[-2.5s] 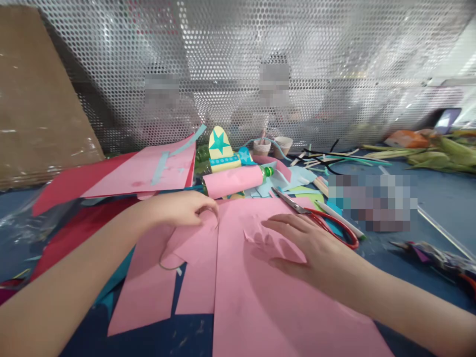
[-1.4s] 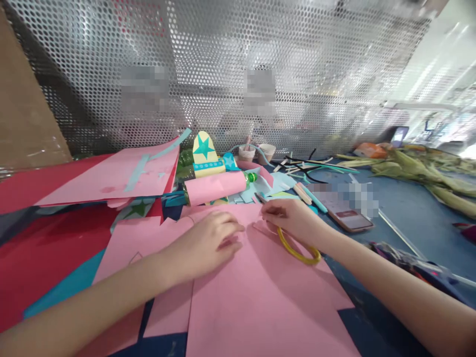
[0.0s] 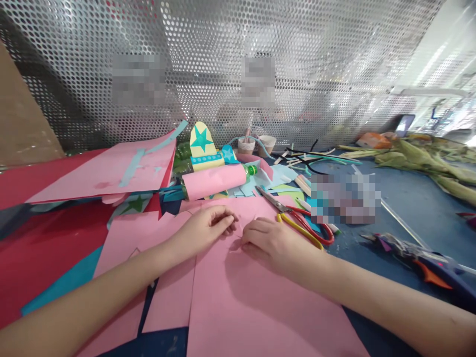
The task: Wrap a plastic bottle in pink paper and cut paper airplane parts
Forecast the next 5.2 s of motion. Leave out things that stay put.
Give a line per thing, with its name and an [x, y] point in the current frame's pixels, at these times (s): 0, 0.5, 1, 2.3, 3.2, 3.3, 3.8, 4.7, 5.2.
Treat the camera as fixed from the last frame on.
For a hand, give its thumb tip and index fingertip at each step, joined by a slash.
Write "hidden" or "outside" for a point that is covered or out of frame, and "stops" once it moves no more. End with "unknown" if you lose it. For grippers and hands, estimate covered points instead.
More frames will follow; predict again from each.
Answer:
small pink paper piece: [244, 228] [264, 217] [264, 217] [260, 231] [251, 231] [250, 231] [285, 171] [269, 175] [269, 175]
left hand: [234, 218]/[238, 225] [232, 229]/[240, 230] [237, 237]/[246, 240] [249, 229]/[246, 215] [251, 234]/[244, 214] [250, 233]/[244, 215] [252, 247]/[256, 242] [251, 249]/[256, 243] [250, 250]/[256, 244]
right hand: [251, 249]/[240, 256] [270, 166]/[272, 162] [266, 185]/[268, 182] [278, 221]/[268, 225] [258, 255]/[261, 253] [260, 245]/[264, 250] [281, 181]/[282, 180] [243, 192]/[244, 184] [241, 202]/[242, 193]

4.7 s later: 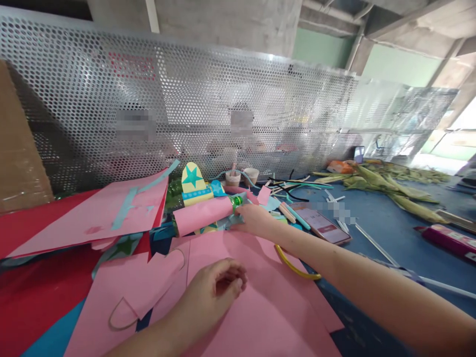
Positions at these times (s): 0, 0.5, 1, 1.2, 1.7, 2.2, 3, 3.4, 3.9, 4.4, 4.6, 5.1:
light blue paper sheet: [234, 218] [240, 212] [241, 202] [242, 197] [234, 294] [239, 296] [271, 291] [244, 249] [261, 312] [261, 319] [261, 318] [260, 293]
green bottle wrapped in pink paper: [205, 214] [205, 214] [194, 205] [184, 204] [215, 234] stops
left hand: [244, 284]/[248, 278] [244, 286]/[249, 279] [248, 280]/[245, 274] [234, 252]/[238, 262] [233, 246]/[242, 246] [229, 247]/[244, 242] [251, 275]/[253, 264] [234, 246]/[235, 241] [226, 277]/[234, 256] [220, 281]/[233, 284] [221, 280]/[227, 281] [225, 259]/[226, 258]
right hand: [235, 224]/[236, 216] [234, 234]/[234, 225] [241, 192]/[242, 188] [257, 184]/[255, 187] [269, 340]/[249, 346] [264, 267]/[266, 253] [288, 234]/[281, 224] [279, 239]/[273, 232] [281, 277]/[271, 273] [276, 277]/[270, 280] [277, 273]/[276, 277] [274, 262]/[275, 261]

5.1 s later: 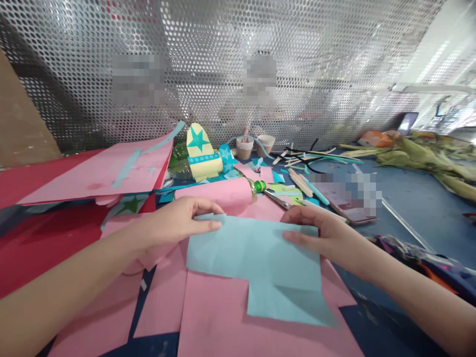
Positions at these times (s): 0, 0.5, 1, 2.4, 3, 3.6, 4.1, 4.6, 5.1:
light blue paper sheet: [262, 261] [262, 283] [269, 288] [269, 286] [272, 296] [276, 294] [270, 296] [270, 295] [267, 287]
left hand: [226, 225]/[227, 224] [213, 247]/[224, 247] [205, 256]/[227, 263] [214, 265]/[229, 256] [211, 262]/[226, 277] [214, 263]/[236, 263] [206, 266]/[225, 269] [204, 261]/[225, 265] [202, 258]/[218, 247]
right hand: [281, 232]/[281, 231] [283, 254]/[274, 254] [291, 254]/[272, 260] [290, 261]/[286, 260] [308, 273]/[279, 278] [329, 291]/[286, 278] [333, 294]/[289, 287] [332, 294]/[291, 288] outside/[307, 292]

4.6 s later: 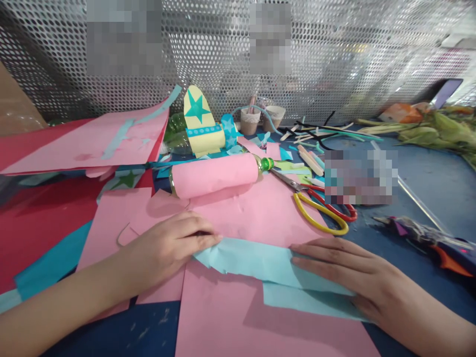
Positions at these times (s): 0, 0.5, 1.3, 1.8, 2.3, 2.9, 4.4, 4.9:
light blue paper sheet: [271, 272] [268, 265] [279, 248] [263, 233] [261, 232] [261, 228] [262, 223] [271, 224]
left hand: [201, 238]/[224, 242] [199, 235]/[217, 225] [211, 240]/[218, 242] [214, 232]/[214, 228] [216, 233]/[217, 221] [219, 227]/[219, 218] [212, 215]/[213, 210] [218, 237]/[240, 243]
right hand: [335, 272]/[292, 265] [335, 338]/[311, 271] [319, 273]/[308, 241] [307, 234]/[315, 199] [306, 235]/[310, 219] [305, 228]/[307, 221] [313, 237]/[296, 225] [311, 238]/[295, 225]

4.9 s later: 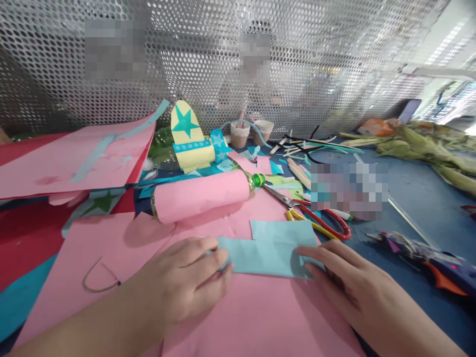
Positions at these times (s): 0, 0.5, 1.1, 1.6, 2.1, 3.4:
light blue paper sheet: [268, 252] [260, 249] [265, 253] [277, 254] [271, 254] [241, 216]
left hand: [208, 276]/[234, 278] [204, 314]/[237, 282] [211, 324]/[239, 278] [224, 280]/[239, 276] [197, 267]/[220, 270] [238, 181]/[236, 173]
right hand: [310, 265]/[293, 249] [273, 315]/[256, 288] [334, 309]/[302, 287] [348, 290]/[325, 278] [341, 281]/[319, 281] [299, 218]/[305, 220]

